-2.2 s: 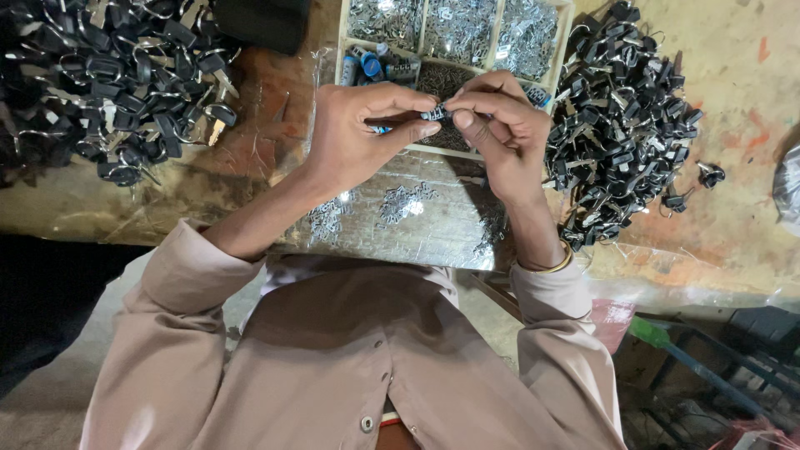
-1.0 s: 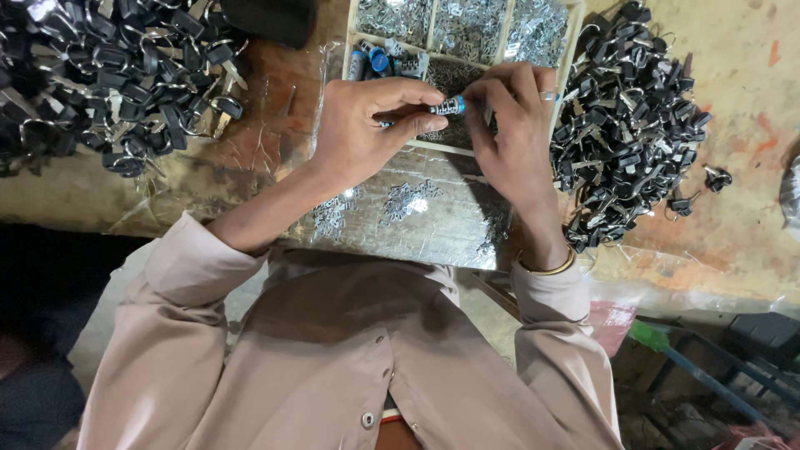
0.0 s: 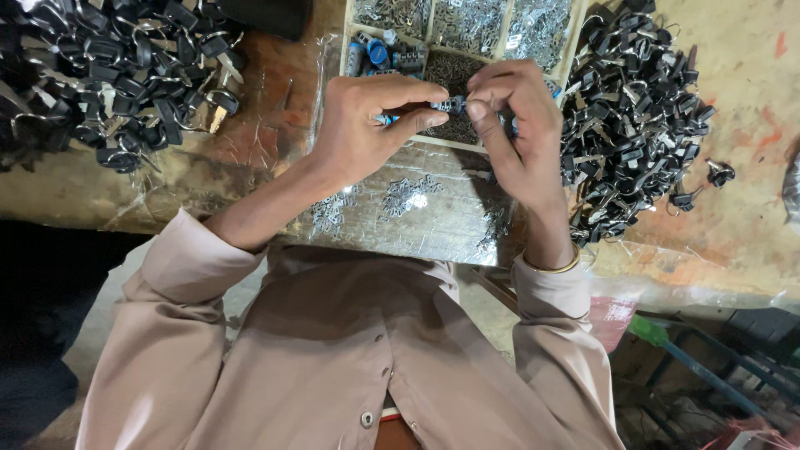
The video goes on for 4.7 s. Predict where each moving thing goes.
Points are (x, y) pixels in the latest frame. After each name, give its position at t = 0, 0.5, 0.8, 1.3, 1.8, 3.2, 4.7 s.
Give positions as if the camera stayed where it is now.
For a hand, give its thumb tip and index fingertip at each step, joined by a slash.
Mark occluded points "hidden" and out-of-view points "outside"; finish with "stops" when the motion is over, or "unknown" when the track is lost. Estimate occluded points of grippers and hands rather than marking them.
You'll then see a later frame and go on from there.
right hand: (473, 101)/(478, 96) (457, 106)/(461, 97) (460, 110)/(466, 100) (461, 111)/(467, 101) (473, 111)/(479, 105) (459, 107)/(461, 98) (466, 104)/(472, 98)

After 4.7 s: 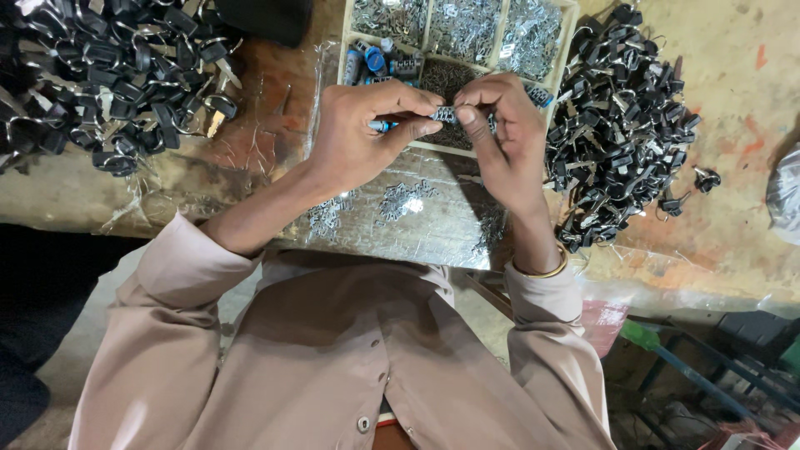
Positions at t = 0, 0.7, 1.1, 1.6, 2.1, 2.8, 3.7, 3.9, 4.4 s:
small lock cylinder with blue cap: (445, 114) (445, 116) (447, 117) (444, 115) (444, 112) (430, 114) (380, 266) (379, 262) (373, 247)
bunch of black-headed keys: hidden hidden hidden hidden (485, 176) (475, 197) (463, 193) stops
left hand: (434, 123)/(430, 106) (435, 125)/(431, 109) (436, 126)/(432, 110) (432, 124)/(429, 110) (431, 123)/(428, 109) (418, 122)/(409, 112) (372, 274)/(371, 256) (372, 272)/(369, 256) (363, 258)/(360, 243)
right hand: (460, 110)/(467, 104) (456, 111)/(463, 102) (461, 111)/(461, 99) (460, 110)/(458, 99) (471, 94)/(468, 84) (478, 214)/(493, 203) (440, 268)/(475, 230) (441, 272)/(459, 249) (424, 264)/(426, 257)

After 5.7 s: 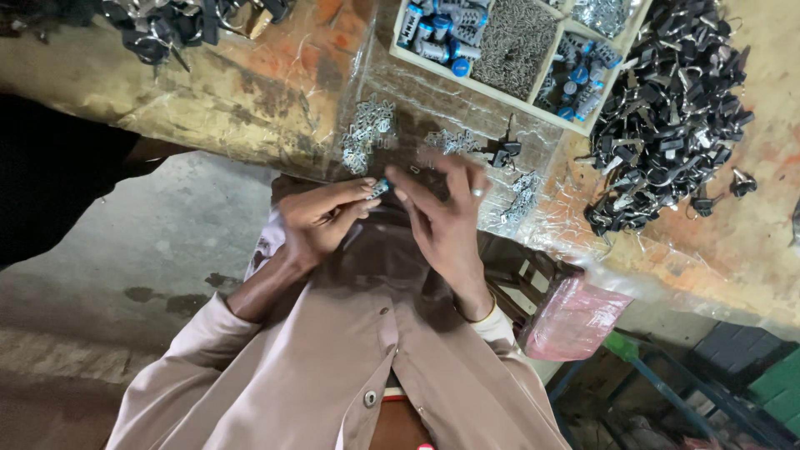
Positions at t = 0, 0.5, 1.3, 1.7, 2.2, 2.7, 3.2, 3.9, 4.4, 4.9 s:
small lock cylinder with blue cap: (378, 189) (380, 189) (355, 183) (375, 191) (405, 197) (408, 197) (391, 195) (409, 197) stops
left hand: (366, 202)/(366, 185) (372, 202)/(367, 187) (347, 197)/(340, 182) (368, 207)/(362, 191) (396, 211)/(396, 194) (389, 212)/(397, 199) (379, 204)/(380, 191) (399, 209)/(399, 192) stops
right hand: (394, 198)/(396, 170) (398, 215)/(413, 207) (382, 184)/(387, 156) (403, 216)/(403, 207) (426, 209)/(431, 200) (413, 211)/(427, 194) (414, 215)/(419, 200) (427, 206)/(435, 199) (418, 208)/(432, 198) (422, 202)/(427, 188)

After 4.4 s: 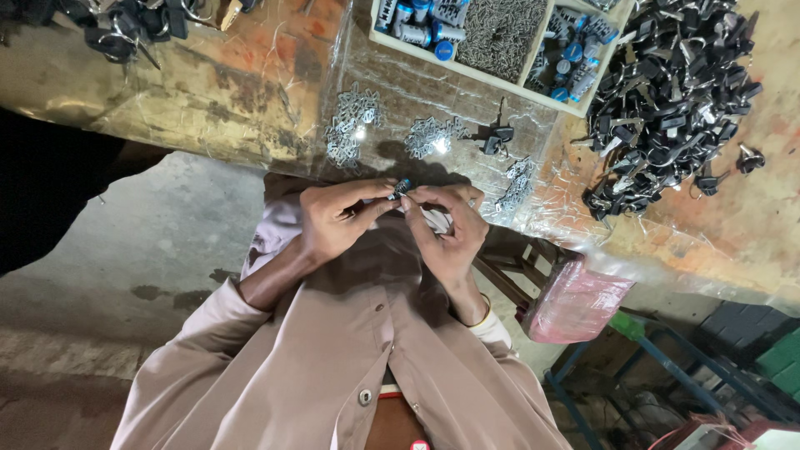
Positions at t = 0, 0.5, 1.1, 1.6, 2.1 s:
right hand: (407, 201)/(421, 190) (412, 195)/(415, 180) (420, 210)/(425, 201) (422, 209)/(446, 182) (432, 207)/(437, 198)

